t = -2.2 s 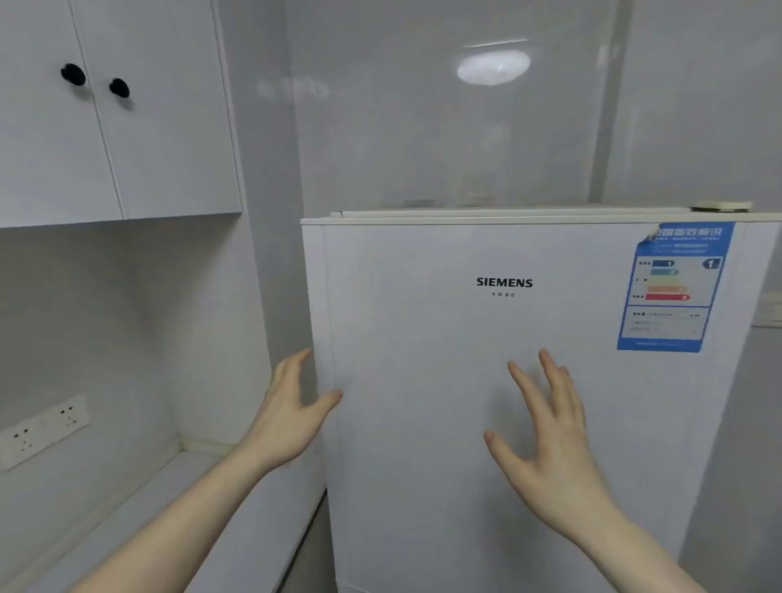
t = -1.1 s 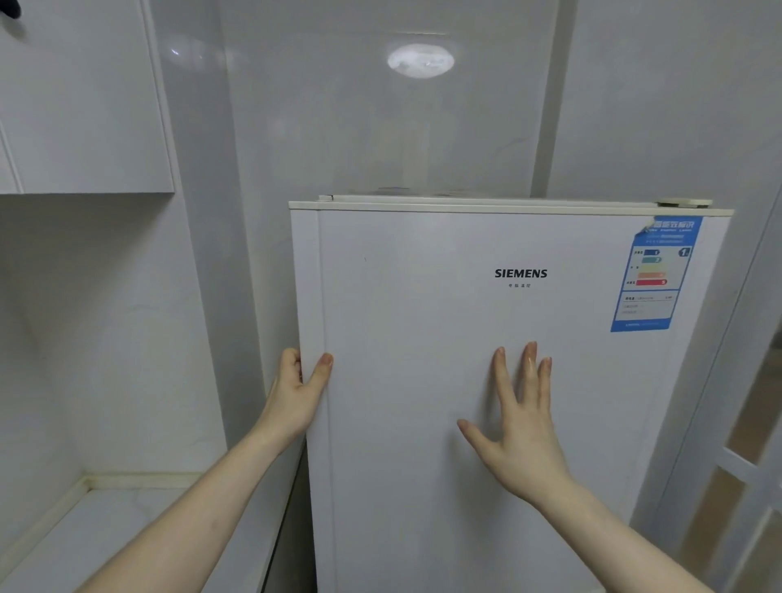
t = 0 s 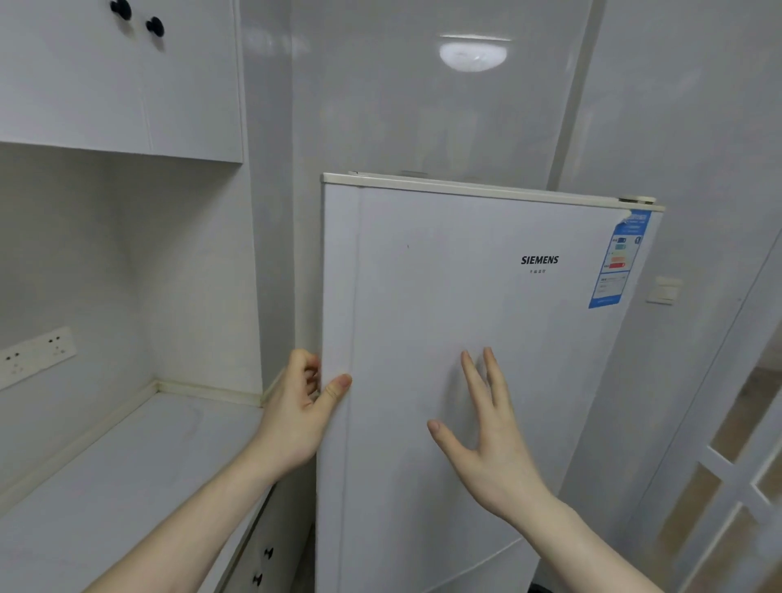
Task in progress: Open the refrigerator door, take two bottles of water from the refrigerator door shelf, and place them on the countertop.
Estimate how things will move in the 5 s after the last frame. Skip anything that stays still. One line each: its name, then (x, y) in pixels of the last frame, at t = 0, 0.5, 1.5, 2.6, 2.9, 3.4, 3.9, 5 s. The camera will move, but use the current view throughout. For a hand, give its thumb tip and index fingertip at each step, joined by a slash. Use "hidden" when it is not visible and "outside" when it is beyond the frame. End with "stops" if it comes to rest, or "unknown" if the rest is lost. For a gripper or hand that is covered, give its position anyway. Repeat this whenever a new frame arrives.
white upper refrigerator door: (470, 385) (599, 518) outside outside outside outside hidden hidden
green-capped bottle with white and green label: hidden hidden outside outside outside (738, 551) outside hidden
left hand: (349, 374)/(327, 373) outside/(486, 574) (692, 577)/(683, 505) (768, 561)/(754, 520) (777, 533)/(747, 503) (602, 562)/(592, 533) unknown
right hand: (432, 422)/(465, 352) outside/(603, 469) outside outside outside outside/(769, 517) unknown

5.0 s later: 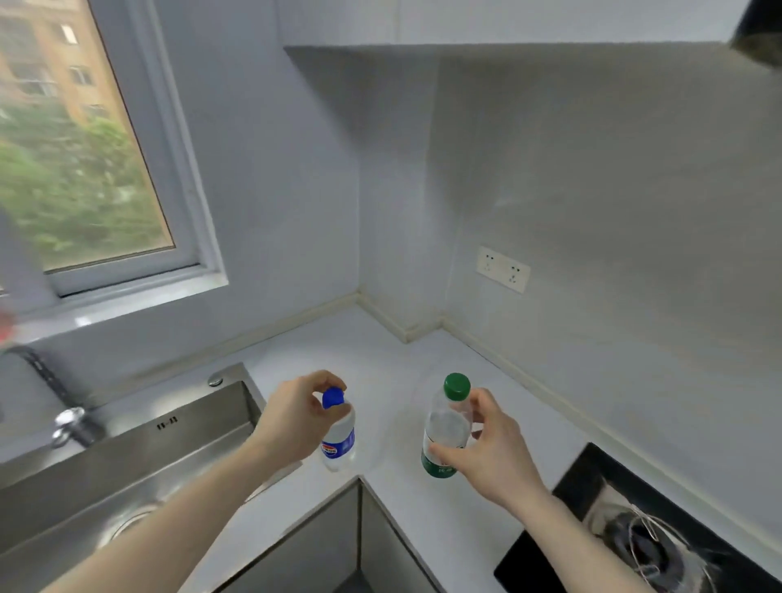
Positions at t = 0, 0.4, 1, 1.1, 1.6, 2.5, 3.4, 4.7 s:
small blue-capped bottle with blue label: (337, 432) (277, 385) (252, 353) (251, 350) (252, 336) (247, 328) stops
green-capped bottle with white and green label: (446, 428) (367, 375) (317, 342) (314, 338) (303, 319) (266, 314) stops
left hand: (345, 402)/(344, 391) (282, 359)/(282, 347) (247, 333)/(251, 328) (246, 330)/(250, 326) (243, 321)/(248, 317) (239, 313)/(246, 309) (217, 321)/(228, 310) (431, 385)/(448, 367)
right hand: (430, 451)/(453, 410) (354, 386)/(369, 363) (305, 346)/(319, 331) (303, 341)/(315, 327) (296, 322)/(303, 308) (261, 317)/(266, 302) (266, 315)/(270, 288) (481, 426)/(499, 385)

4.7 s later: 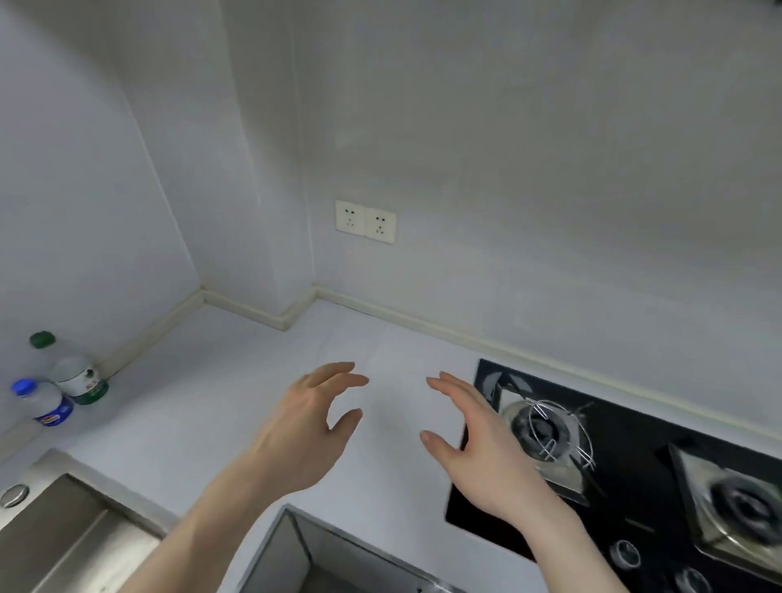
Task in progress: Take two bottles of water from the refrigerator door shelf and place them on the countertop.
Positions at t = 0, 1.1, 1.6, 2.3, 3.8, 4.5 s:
left hand: (355, 404)/(367, 374) outside unknown

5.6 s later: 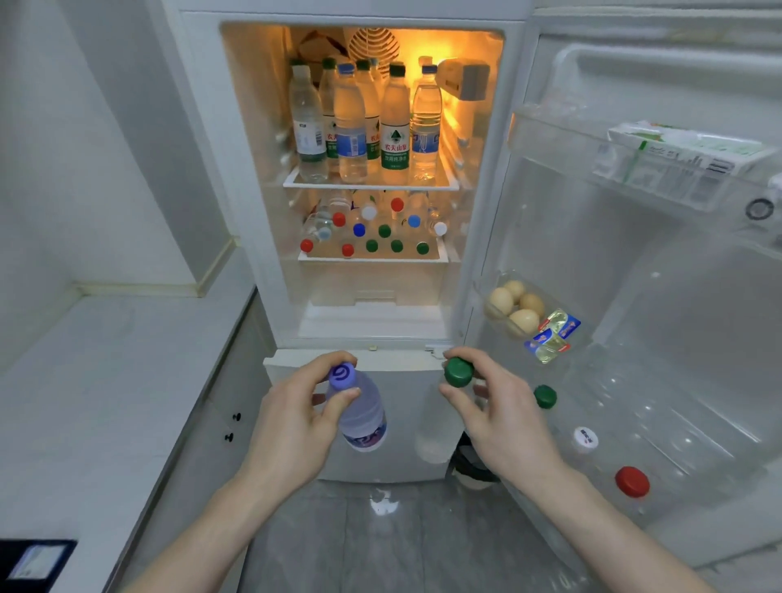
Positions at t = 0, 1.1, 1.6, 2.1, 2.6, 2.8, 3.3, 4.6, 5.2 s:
purple-tinted bottle: (359, 410) outside hidden hidden hidden hidden hidden hidden hidden
clear unlabeled bottle with green cap: (444, 413) outside outside hidden hidden hidden hidden hidden hidden
left hand: (347, 390)/(354, 367) outside unknown
right hand: (445, 387)/(446, 358) outside unknown

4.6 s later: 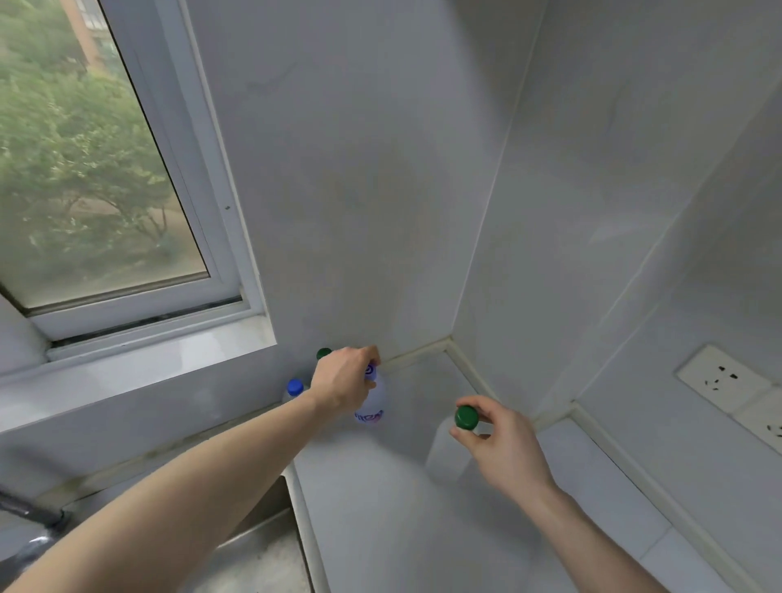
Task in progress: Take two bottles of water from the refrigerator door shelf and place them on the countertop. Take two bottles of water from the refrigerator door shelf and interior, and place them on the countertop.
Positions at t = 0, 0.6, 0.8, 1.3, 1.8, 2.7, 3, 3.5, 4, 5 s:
purple-tinted bottle: (370, 395) (361, 381) (363, 378) (362, 378) (363, 377) (356, 384) (356, 384) (356, 384) hidden hidden
clear unlabeled bottle with green cap: (452, 446) (427, 395) (416, 381) (391, 363) (385, 361) (383, 370) (383, 370) (383, 370) hidden hidden
left hand: (367, 377)/(369, 362) (344, 362)/(356, 356) (350, 360)/(359, 354) (342, 366)/(361, 353) (343, 379)/(361, 346) (305, 513)/(316, 460) (397, 586)/(414, 521) outside unknown
right hand: (453, 431)/(456, 409) (424, 379)/(426, 363) (414, 366)/(416, 351) (387, 348)/(389, 334) (388, 344)/(386, 331) (401, 507)/(402, 450) outside/(504, 563) outside unknown

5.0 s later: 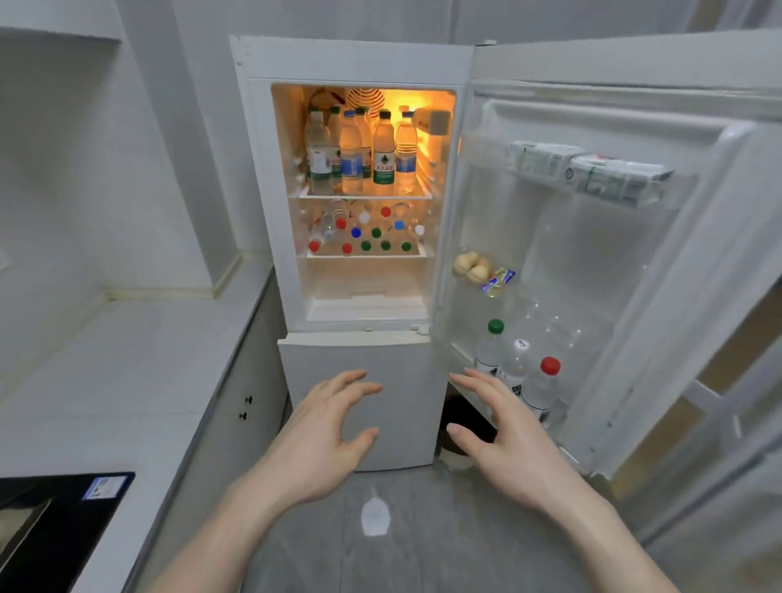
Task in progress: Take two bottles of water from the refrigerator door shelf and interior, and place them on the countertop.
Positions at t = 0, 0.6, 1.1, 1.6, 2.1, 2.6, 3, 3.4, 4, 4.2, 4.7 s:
green-capped bottle with white and green label: (489, 352) (489, 352) (486, 347) (480, 342) (454, 302) (382, 310) (314, 347) (264, 426) outside outside hidden
white-capped bottle with white and red label: (514, 372) (514, 372) (514, 372) (503, 374) (490, 355) (430, 332) (373, 347) (327, 384) outside outside hidden
left hand: (377, 426)/(381, 381) (463, 350)/(470, 321) (483, 339)/(505, 320) (488, 335)/(489, 324) (448, 302)/(456, 289) (384, 302)/(390, 282) (315, 340)/(316, 317) (259, 410)/(249, 388) outside unknown
right hand: (452, 423)/(451, 372) (507, 374)/(517, 340) (498, 358)/(512, 329) (512, 360)/(510, 351) (505, 347)/(492, 345) (442, 311)/(438, 309) (370, 321)/(371, 324) (320, 364)/(318, 370) outside outside unknown

